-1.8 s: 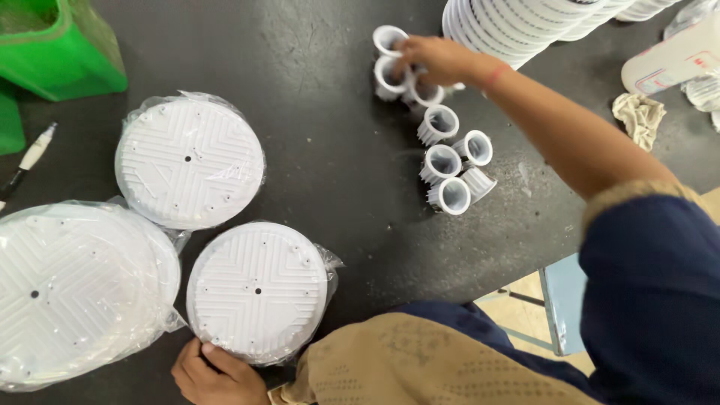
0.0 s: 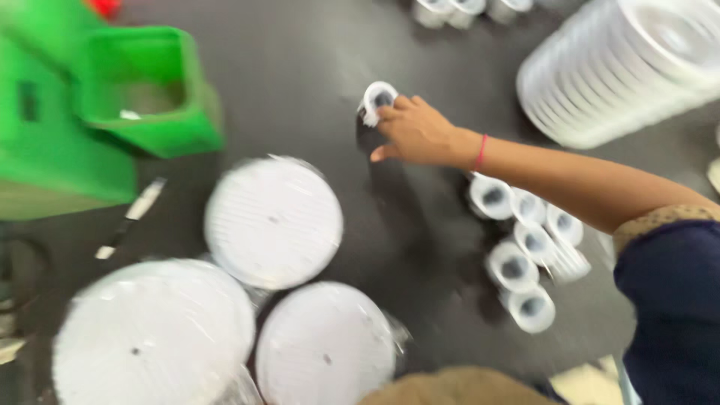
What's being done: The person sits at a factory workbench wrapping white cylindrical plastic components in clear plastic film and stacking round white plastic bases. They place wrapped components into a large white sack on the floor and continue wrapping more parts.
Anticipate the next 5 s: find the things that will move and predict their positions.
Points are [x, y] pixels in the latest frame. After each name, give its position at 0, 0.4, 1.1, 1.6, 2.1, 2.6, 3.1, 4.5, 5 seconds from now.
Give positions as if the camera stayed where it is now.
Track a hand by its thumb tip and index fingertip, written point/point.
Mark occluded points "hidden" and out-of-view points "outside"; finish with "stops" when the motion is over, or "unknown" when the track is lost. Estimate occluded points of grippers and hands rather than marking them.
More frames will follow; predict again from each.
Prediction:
white ribbed plastic cup: [379, 101] [478, 229] [495, 234] [495, 234] [495, 234] [495, 234] hidden hidden hidden
left hand: [260, 380]/[256, 374] [251, 396]/[246, 388] unknown
right hand: [374, 157]/[387, 130] [431, 275]/[455, 251] outside/[485, 396] outside outside outside outside outside outside

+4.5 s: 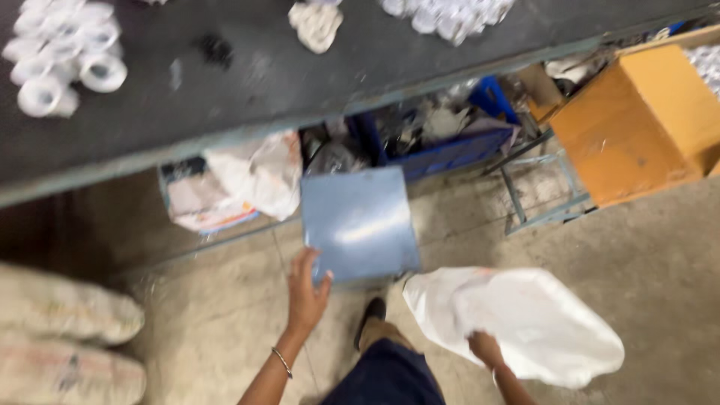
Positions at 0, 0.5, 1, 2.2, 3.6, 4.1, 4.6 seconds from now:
large white woven sack: [518, 323] outside outside [237, 310] [42, 275] [93, 273] [133, 277]
left hand: [329, 272]/[317, 250] outside outside outside outside [112, 302]/[63, 322] [114, 296]/[82, 306]
right hand: [459, 329]/[462, 332] outside outside [187, 339]/[168, 306] [232, 118]/[234, 117] [241, 122]/[243, 117] [231, 115]/[232, 106]

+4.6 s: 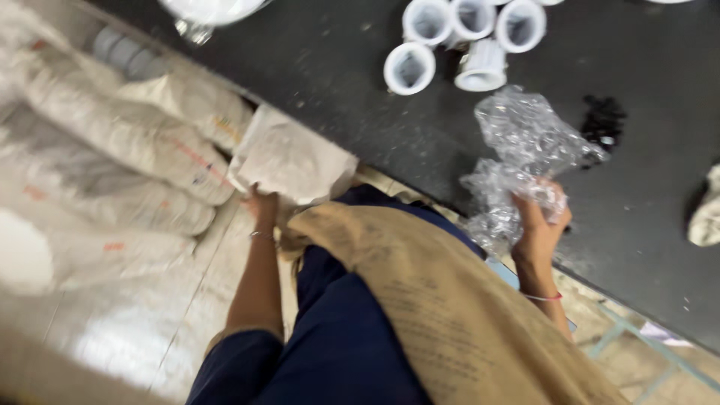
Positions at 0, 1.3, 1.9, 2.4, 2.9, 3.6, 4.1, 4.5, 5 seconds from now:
large white woven sack: [292, 160] [253, 146] stops
clear plastic bag: hidden [408, 7] [349, 37] [359, 32] [400, 39] [441, 60] [461, 62] [448, 49] [392, 41]
bunch of crumpled clear plastic bags: [523, 163] [645, 30] outside [718, 5] [703, 15] outside stops
left hand: [276, 182]/[251, 166] [381, 3]/outside [324, 32]/[319, 10] [335, 30]/[332, 4] [382, 35]/outside [428, 74]/[426, 4] [347, 20]/[357, 13] outside [329, 30]/[305, 12]
right hand: [523, 195]/[533, 183] [694, 11]/outside [542, 46]/[577, 9] [689, 24]/outside [691, 7]/outside [444, 74]/[447, 44] [460, 116]/[476, 10] [447, 125]/[463, 18] [408, 113]/[415, 8]

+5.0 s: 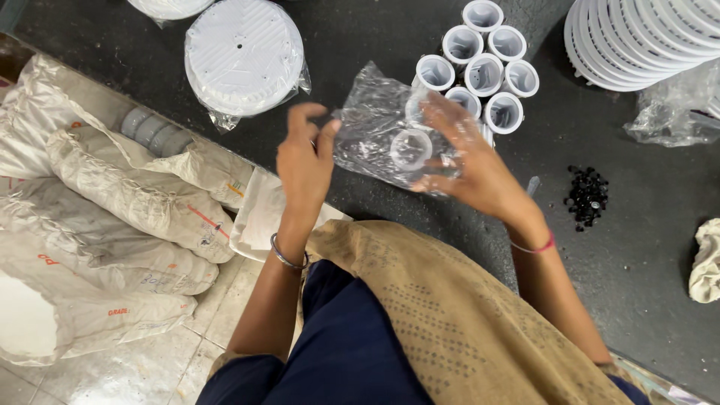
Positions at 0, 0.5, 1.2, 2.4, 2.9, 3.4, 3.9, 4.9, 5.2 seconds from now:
white ribbed plastic cup: [411, 149] [408, 146] [420, 168] [415, 166] [410, 141] [407, 142] [426, 149] [695, 209] [695, 209]
clear plastic bag: [396, 129] [350, 137] [370, 121] [414, 149] [428, 159] [435, 157] [414, 147] [689, 214] [689, 214]
left hand: [342, 121]/[320, 106] [344, 155]/[349, 117] [374, 165]/[411, 120] [396, 140]/[391, 116] [425, 161]/[419, 106] [429, 155]/[419, 123] [425, 140]/[433, 124] [380, 130]/[377, 94] [370, 130]/[372, 101]
right hand: [413, 188]/[416, 107] [408, 173]/[389, 153] [444, 152]/[432, 157] [434, 182]/[431, 167] [423, 173]/[427, 158] [426, 204]/[502, 107] [437, 189]/[457, 151] [651, 164]/[658, 150] [661, 135]/[661, 133]

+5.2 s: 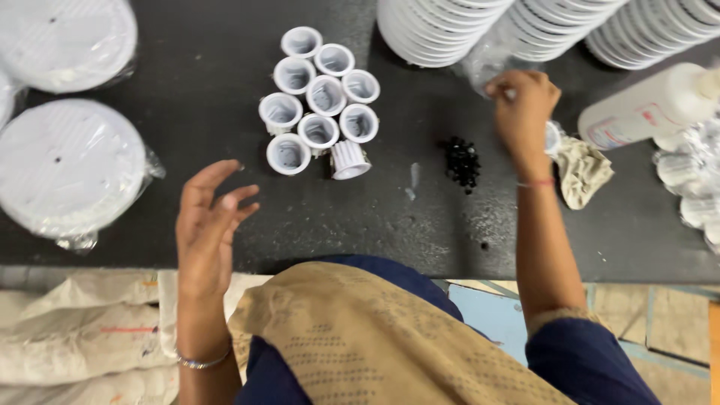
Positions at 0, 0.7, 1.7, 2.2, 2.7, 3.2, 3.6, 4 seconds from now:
white ribbed plastic cup: [349, 160] [349, 160] [352, 156] [348, 209] [322, 202] [284, 199] [305, 204] [312, 197]
clear plastic bag: [486, 70] [355, 187] [260, 191] [305, 201] [320, 207] [297, 193] [320, 198] [308, 201]
left hand: [231, 197]/[226, 165] [312, 166]/[318, 157] [217, 206]/[223, 195] [257, 196]/[264, 185] [298, 217]/[291, 179] [291, 197]/[280, 170] [327, 214]/[306, 177] [326, 215]/[306, 166]
right hand: [494, 89]/[493, 87] [404, 181]/[359, 191] [367, 160]/[369, 173] [362, 201]/[368, 213] [351, 216]/[344, 208] [356, 195]/[346, 160] [338, 220]/[337, 156] [338, 198]/[326, 183]

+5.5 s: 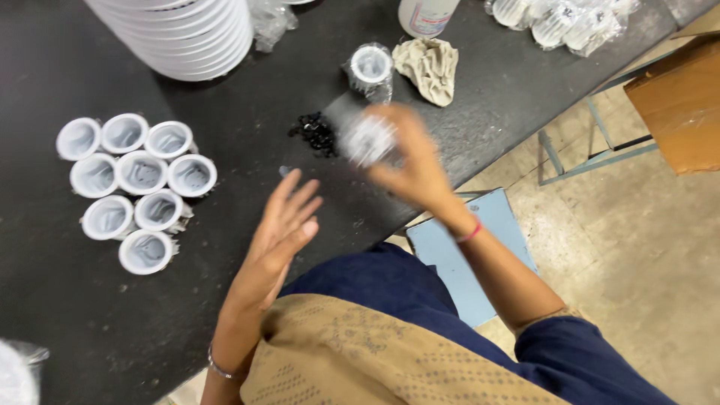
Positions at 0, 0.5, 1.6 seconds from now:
white ribbed plastic cup: [370, 68] [370, 68] [503, 17]
white ribbed plastic cup: [368, 139] [518, 15] hidden
clear plastic bag: [370, 74] [370, 74] [495, 22]
clear plastic bag: [362, 135] [521, 21] hidden
left hand: [307, 228]/[297, 179] [269, 218]/[273, 201] [231, 246]/[233, 230]
right hand: [369, 166]/[375, 117] [481, 43]/[518, 8] [489, 34]/outside

